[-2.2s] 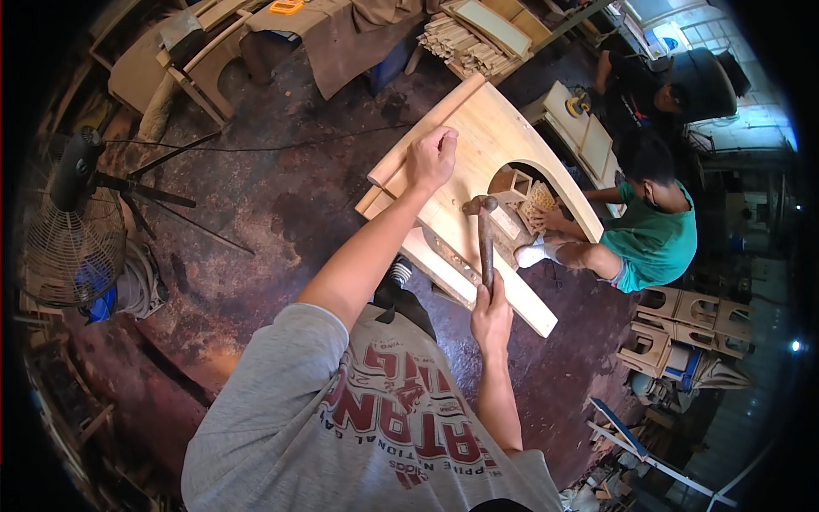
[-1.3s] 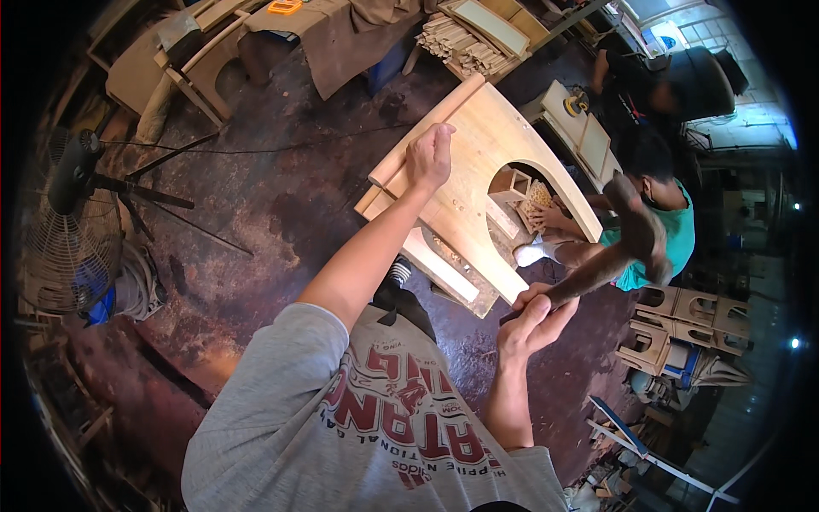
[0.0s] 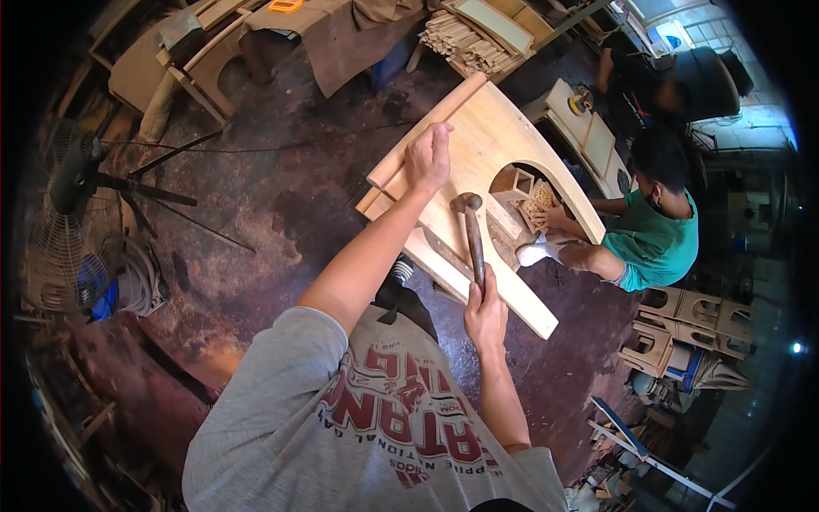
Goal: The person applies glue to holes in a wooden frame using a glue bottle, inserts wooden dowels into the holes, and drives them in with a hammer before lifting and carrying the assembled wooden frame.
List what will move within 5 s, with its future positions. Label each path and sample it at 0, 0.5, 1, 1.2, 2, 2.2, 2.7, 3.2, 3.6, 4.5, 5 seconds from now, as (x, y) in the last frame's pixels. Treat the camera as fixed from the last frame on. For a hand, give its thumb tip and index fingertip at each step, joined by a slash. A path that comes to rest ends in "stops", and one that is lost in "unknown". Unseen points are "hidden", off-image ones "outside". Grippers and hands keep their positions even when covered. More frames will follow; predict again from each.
hammer: (473, 238) (475, 235) (504, 241) (489, 235) (528, 250) (499, 244) (466, 244) (475, 232) (486, 244) stops
wooden stool frame with arched side panels: (477, 198) (479, 199) (474, 201) (475, 202) (483, 200) (485, 195) (509, 185) (509, 185) (500, 182) (482, 217) (527, 397)
left hand: (442, 125)/(449, 127) (441, 125)/(448, 127) (442, 125)/(449, 127) (440, 126)/(448, 127) (460, 141)/(457, 143) (464, 146)/(459, 147) (522, 204)/(524, 205) (503, 184)/(501, 183) (400, 104)/(405, 105) (333, 160)/(338, 167) (447, 318)/(442, 314)
right hand: (480, 284)/(493, 262) (479, 281)/(492, 259) (489, 288)/(506, 269) (490, 281)/(502, 263) (550, 280)/(553, 267) (546, 265)/(546, 261) (493, 246)/(489, 236) (506, 233)/(502, 225) (490, 167)/(473, 168) (586, 277)/(569, 263) (572, 455)/(559, 447)

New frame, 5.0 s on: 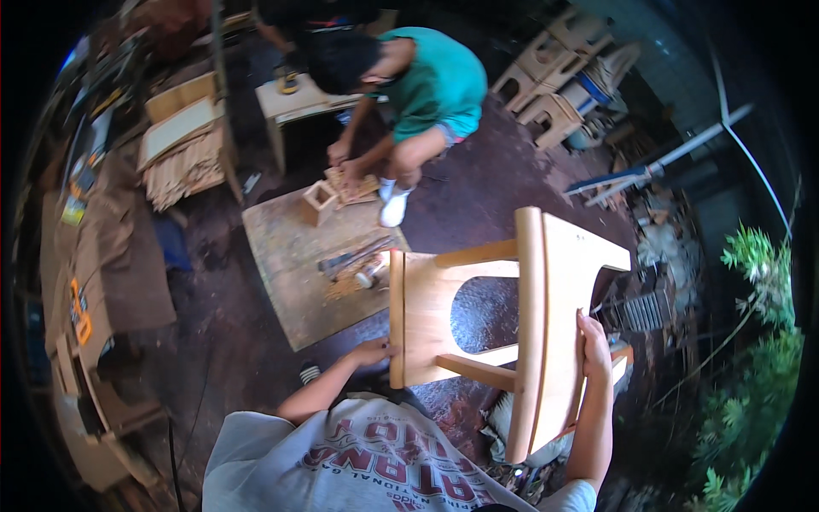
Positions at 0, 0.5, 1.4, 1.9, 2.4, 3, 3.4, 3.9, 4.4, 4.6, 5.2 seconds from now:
wooden stool frame with arched side panels: (499, 320) (566, 330) (582, 266) (604, 185) (610, 111) (611, 67) (612, 44) (608, 24) stops
left hand: (395, 342)/(393, 339) (366, 320)/(361, 317) (521, 134)/(514, 136) (529, 131)/(522, 134) (577, 93)/(576, 103) (586, 42)/(587, 43) (600, 20)/(600, 17) outside stops
right hand: (580, 311)/(566, 315) (559, 327)/(559, 330) (574, 254)/(572, 266) (602, 177)/(604, 187) (633, 107)/(634, 116) (636, 71)/(637, 72) (631, 66)/(637, 65) (630, 46)/(632, 43) unknown

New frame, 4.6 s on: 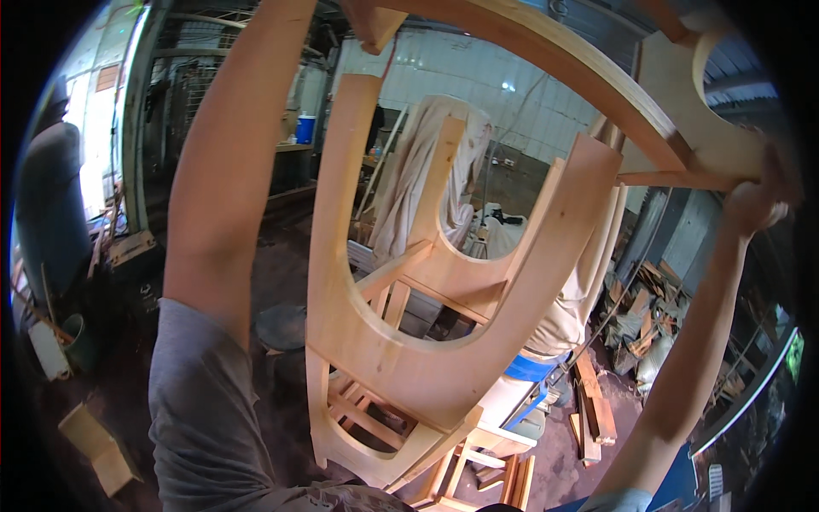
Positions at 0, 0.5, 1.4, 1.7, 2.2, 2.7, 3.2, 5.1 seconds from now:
wooden stool frame with arched side panels: (563, 58) (547, 89) (530, 132) (526, 149) (484, 223) (458, 279) (448, 299) hidden
left hand: outside (374, 6)/(383, 16) (372, 32)/(385, 43) (369, 36)/(382, 47) (335, 77)/(360, 95) (317, 163)/(344, 164) (277, 262)/(285, 254) unknown
right hand: (767, 146)/(762, 132) (719, 83)/(718, 85) (684, 73)/(680, 83) (670, 90)/(667, 98) (664, 182)/(647, 181) (627, 292)/(615, 278) (554, 454)/(550, 448) unknown

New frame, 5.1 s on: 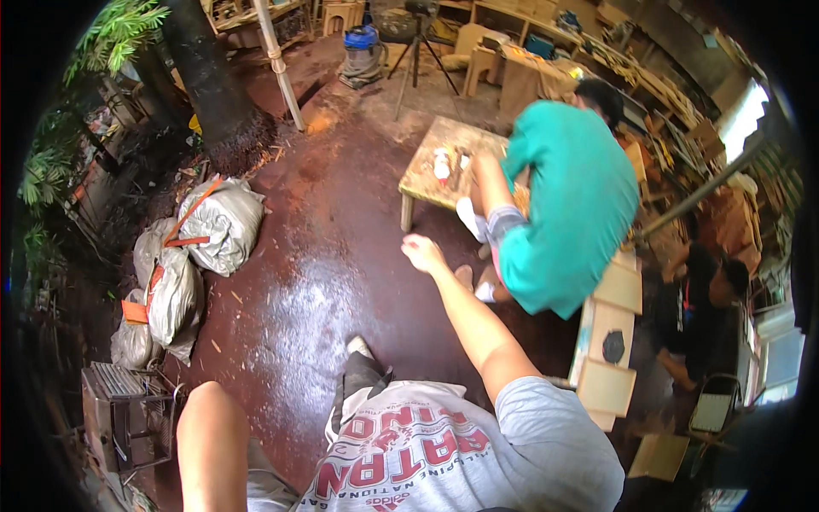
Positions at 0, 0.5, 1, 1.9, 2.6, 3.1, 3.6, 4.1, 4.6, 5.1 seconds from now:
right hand: (411, 246)/(413, 240) (437, 294)/(439, 300) (426, 156)/(427, 162) (438, 109)/(438, 114) (402, 31)/(406, 33) (408, 72)/(406, 74) (425, 82)/(422, 84) (466, 71)/(466, 74) (464, 82)/(462, 84) (496, 58)/(496, 61)

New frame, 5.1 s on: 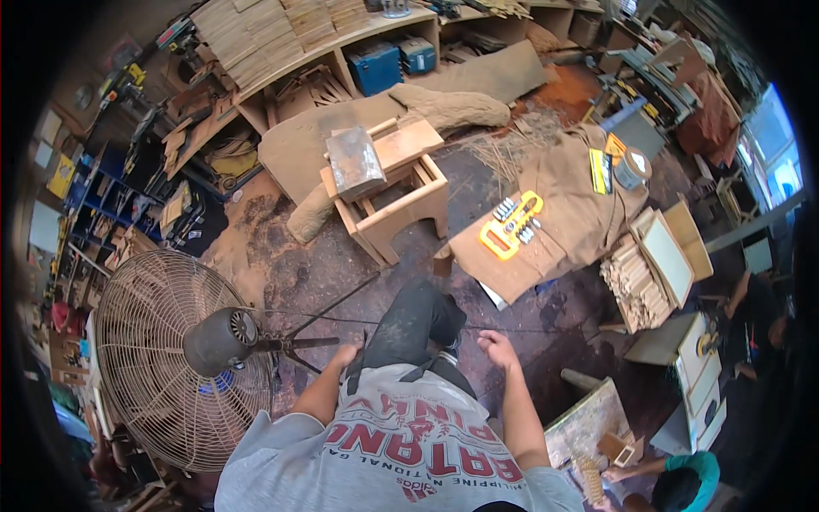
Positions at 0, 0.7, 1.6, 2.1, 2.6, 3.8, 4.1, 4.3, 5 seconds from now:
shiny gray metal sheet: (354, 163) (351, 165) (350, 169) (336, 162) (340, 92) (379, 124) stops
long thin orange-brown board: (394, 150) (394, 150) (394, 150) (394, 150) (394, 150) (374, 148) (357, 116) (342, 114) (353, 124)
left hand: (359, 337)/(357, 347) (341, 179)/(356, 200) (339, 175)/(349, 188) (320, 165)/(326, 173) (289, 109)/(293, 128) (326, 136)/(331, 141) (314, 102)/(316, 108) (300, 127)/(303, 133) (358, 163)/(356, 174)
right hand: (479, 339)/(477, 334) (415, 270)/(419, 272) (409, 262)/(412, 265) (415, 263)/(417, 264) (422, 252)/(423, 253) (417, 253)/(419, 254) (422, 257)/(424, 258) (426, 259)/(426, 259) (412, 263)/(414, 266)

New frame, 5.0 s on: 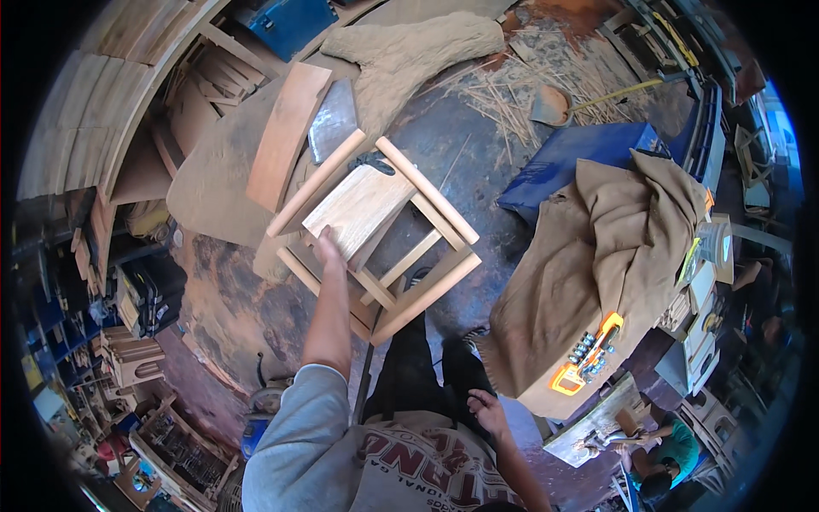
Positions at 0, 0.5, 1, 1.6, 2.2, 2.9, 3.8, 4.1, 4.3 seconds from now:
short pale wooden block: (357, 211) (332, 211) (248, 176) stops
short reddish-brown wooden block: (374, 239) (374, 239) (374, 239) (348, 217) (352, 219) (270, 131) stops
left hand: (326, 223)/(327, 228) (298, 235)/(291, 235) (317, 244)/(321, 246) (333, 235)/(337, 240) (327, 223)/(316, 220) (418, 308)/(414, 317) (471, 376)/(463, 367) (395, 346)/(388, 342) (348, 325)/(341, 322)
right hand: (469, 397)/(468, 390) (470, 392)/(468, 384) (458, 389)/(456, 382) (455, 391)/(453, 384) (457, 387)/(456, 380) (472, 397)/(471, 389) (522, 443)/(517, 441) (500, 429)/(501, 416) (469, 382)/(471, 362)

